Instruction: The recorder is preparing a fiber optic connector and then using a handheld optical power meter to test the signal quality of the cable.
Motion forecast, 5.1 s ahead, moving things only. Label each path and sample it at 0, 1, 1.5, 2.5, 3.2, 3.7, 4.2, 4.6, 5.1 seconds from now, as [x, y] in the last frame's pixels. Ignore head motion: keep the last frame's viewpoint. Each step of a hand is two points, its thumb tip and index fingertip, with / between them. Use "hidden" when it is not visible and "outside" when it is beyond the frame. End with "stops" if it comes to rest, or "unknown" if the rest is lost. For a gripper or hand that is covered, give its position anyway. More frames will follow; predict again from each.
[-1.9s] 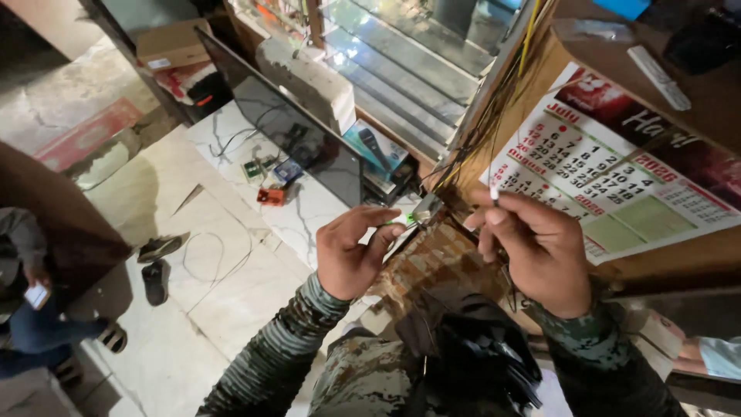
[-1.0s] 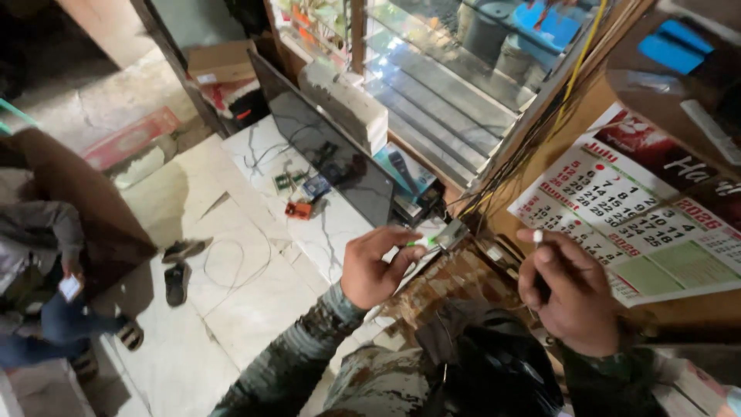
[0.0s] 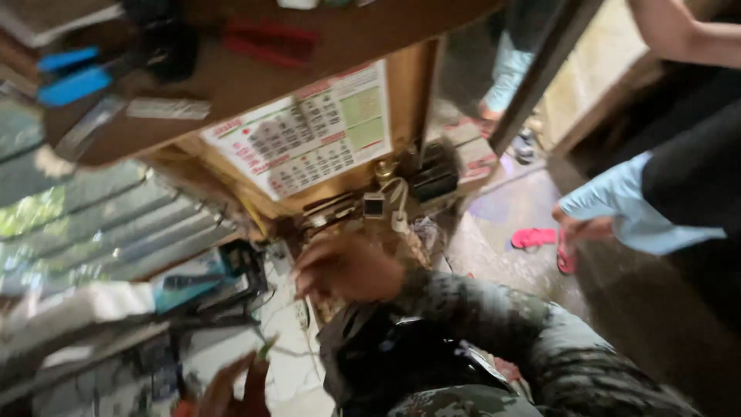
green and white fiber connector: [266, 346] [285, 308] [299, 303] [292, 308] [254, 341] [213, 376] [226, 361] [232, 350] [241, 340]
black fiber cable with white tip: [306, 307] [330, 273] [316, 299] [344, 262] [285, 265] [243, 293] [260, 309] [257, 312] [261, 305]
left hand: [266, 395]/[257, 390] [283, 322]/[270, 314] [294, 316]/[281, 308] [289, 320]/[281, 313] [254, 351]/[243, 347] [218, 385]/[199, 386] [227, 373]/[204, 373] [234, 363]/[211, 361] [242, 351]/[217, 350]
right hand: [311, 268]/[299, 277] [337, 281]/[330, 262] [326, 304]/[317, 296] [352, 264]/[346, 265] [290, 268]/[291, 255] [256, 289]/[237, 277] [288, 304]/[261, 298] [286, 307]/[258, 305] [289, 302]/[264, 298]

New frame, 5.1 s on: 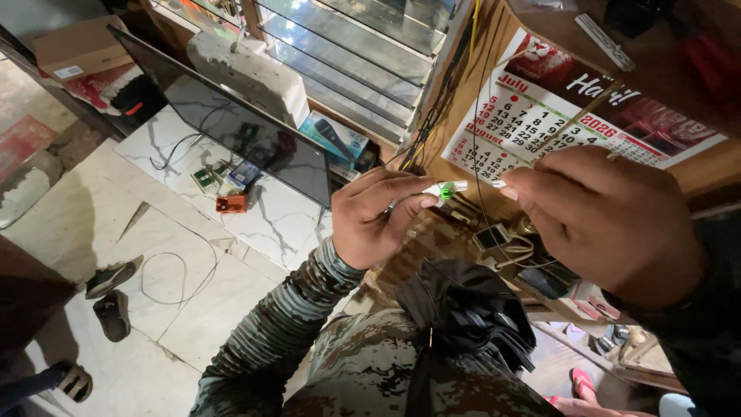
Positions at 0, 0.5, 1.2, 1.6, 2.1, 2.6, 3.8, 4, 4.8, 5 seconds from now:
green and white fiber connector: [445, 190] [453, 197] [461, 186] [462, 192] [465, 185] [459, 186] [466, 189] [464, 189] [467, 192] [469, 194]
black fiber cable with white tip: [499, 183] [472, 179] [482, 172] [480, 177] [498, 175] [514, 183] [510, 184] [518, 183] [512, 186] [512, 187]
left hand: [431, 197]/[424, 177] [457, 210]/[448, 188] [465, 217]/[442, 165] [445, 174]/[445, 169] [463, 194]/[461, 174] [451, 196]/[444, 174] [458, 199]/[451, 177] [457, 200]/[451, 179] [461, 201]/[456, 180] [461, 203]/[456, 183]
right hand: [521, 203]/[515, 181] [479, 187]/[477, 170] [492, 177]/[491, 160] [488, 186]/[485, 169] [509, 185]/[507, 167] [533, 200]/[532, 176] [528, 201]/[521, 179] [533, 203]/[532, 179] [531, 203]/[525, 181] [529, 205]/[522, 183]

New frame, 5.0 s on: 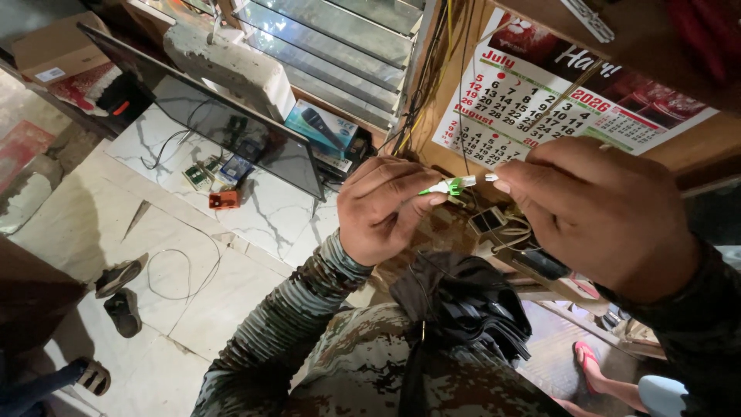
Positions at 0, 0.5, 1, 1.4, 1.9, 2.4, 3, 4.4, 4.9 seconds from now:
green and white fiber connector: [449, 185] [455, 188] [459, 193] [469, 198] [485, 187] [490, 181] [495, 182] [498, 181] [501, 178]
black fiber cable with white tip: [492, 177] [489, 183] [485, 189] [491, 196] [504, 186] [508, 181] [515, 185] [516, 183] [519, 179]
left hand: [441, 195]/[435, 174] [446, 197]/[440, 178] [452, 203]/[446, 182] [458, 206]/[456, 184] [470, 192]/[477, 178] [471, 175]/[479, 167] [478, 176]/[485, 170] [481, 176]/[490, 168] [484, 176]/[494, 167]
right hand: [510, 195]/[502, 173] [507, 199]/[500, 175] [502, 203]/[497, 183] [505, 208]/[503, 195] [514, 195]/[507, 179] [521, 193]/[521, 179] [527, 196]/[524, 183] stops

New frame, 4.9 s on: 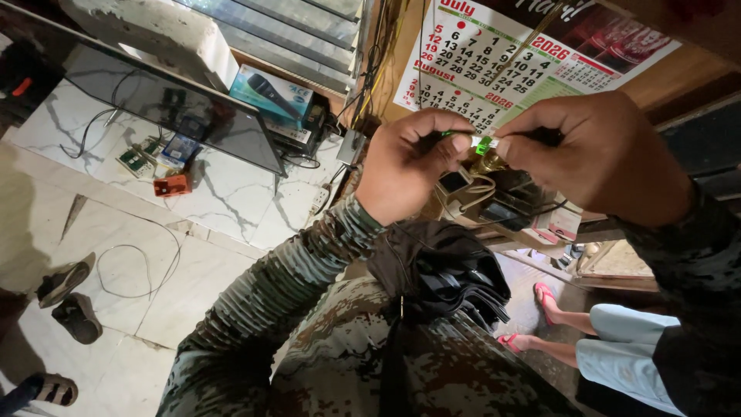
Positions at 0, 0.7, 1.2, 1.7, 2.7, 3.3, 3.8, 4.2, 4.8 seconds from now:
green and white fiber connector: [478, 142] [478, 145] [461, 139] [438, 131] [429, 106] [438, 102] [425, 71] [387, 9] [366, 8]
black fiber cable with white tip: [497, 142] [564, 219] [548, 208] [510, 172] [483, 160] [490, 158] [472, 62] [545, 169] [439, 17]
left hand: [460, 142]/[470, 132] [462, 140]/[470, 134] [445, 137]/[456, 128] [427, 132]/[435, 118] [417, 100]/[429, 78] [429, 96]/[437, 76] [413, 78]/[409, 56] [355, 14]/outside [335, 8]/outside
right hand: [506, 154]/[502, 144] [513, 153]/[501, 147] [504, 141]/[489, 140] [475, 136]/[465, 139] [465, 117]/[449, 115] [475, 115]/[459, 111] [471, 79]/[464, 52] [454, 19]/outside [439, 36]/outside

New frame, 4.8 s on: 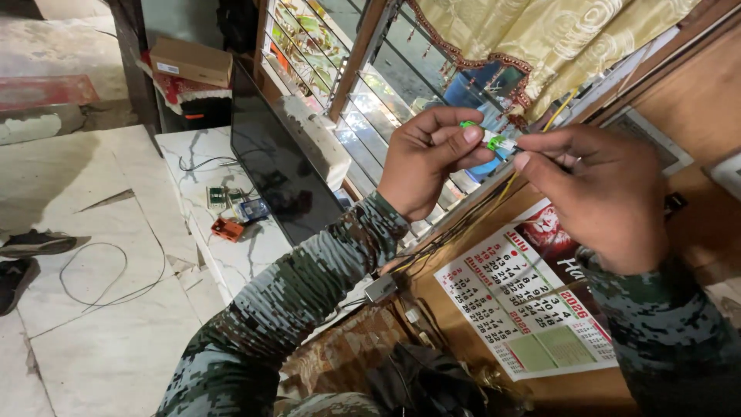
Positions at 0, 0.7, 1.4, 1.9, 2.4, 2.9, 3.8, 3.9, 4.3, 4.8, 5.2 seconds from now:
green and white fiber connector: [487, 137] [493, 154] [499, 165] [503, 171] [499, 175] [501, 183] [505, 196] [506, 197] [498, 211] [497, 255] [486, 287]
black fiber cable with white tip: [523, 151] [545, 235] [525, 249] [519, 253] [497, 245] [485, 251] [488, 257] [489, 258] [477, 272] [462, 311] [461, 307]
left hand: [471, 132]/[476, 118] [481, 146]/[487, 128] [494, 156]/[501, 140] [499, 160]/[509, 142] [501, 163]/[511, 148] [505, 174]/[519, 159] [508, 188]/[520, 174] [508, 189]/[520, 175] [500, 214]/[511, 199] [489, 265]/[491, 256] [479, 295]/[480, 294]
right hand: [520, 157]/[523, 141] [524, 174]/[512, 166] [514, 189]/[510, 188] [516, 195]/[512, 195] [509, 203]/[503, 200] [503, 217]/[501, 209] [508, 228]/[502, 219] [508, 229]/[503, 220] [502, 233]/[493, 226] [486, 269]/[477, 268] [498, 306]/[499, 299]

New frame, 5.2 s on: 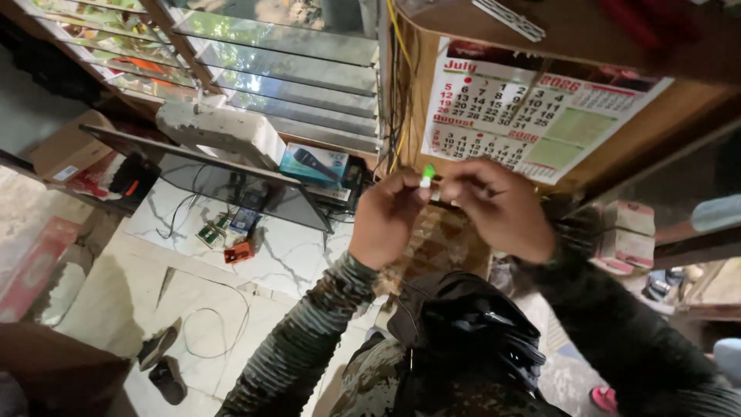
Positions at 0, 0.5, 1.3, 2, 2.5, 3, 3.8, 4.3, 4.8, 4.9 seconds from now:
green and white fiber connector: [427, 177] [444, 230] hidden hidden [419, 244] [463, 295] [442, 264] [420, 267] [404, 262] [395, 237]
black fiber cable with white tip: [419, 214] [414, 256] [365, 296] [380, 293] [361, 246] [342, 268] [392, 243] [395, 241] hidden hidden
handheld optical power meter: hidden hidden hidden hidden hidden hidden hidden [565, 359] [618, 285] [597, 244]
left hand: [427, 191]/[429, 185] [432, 236]/[433, 239] [430, 243]/[430, 244] [421, 248]/[422, 256] [408, 254]/[410, 245] [473, 344]/[458, 289] [451, 274]/[445, 258] [440, 287]/[434, 269] [438, 284]/[428, 278] [431, 255]/[423, 256]
right hand: [448, 189]/[446, 178] [472, 224]/[476, 217] [456, 258]/[441, 233] [438, 261]/[429, 239] unknown

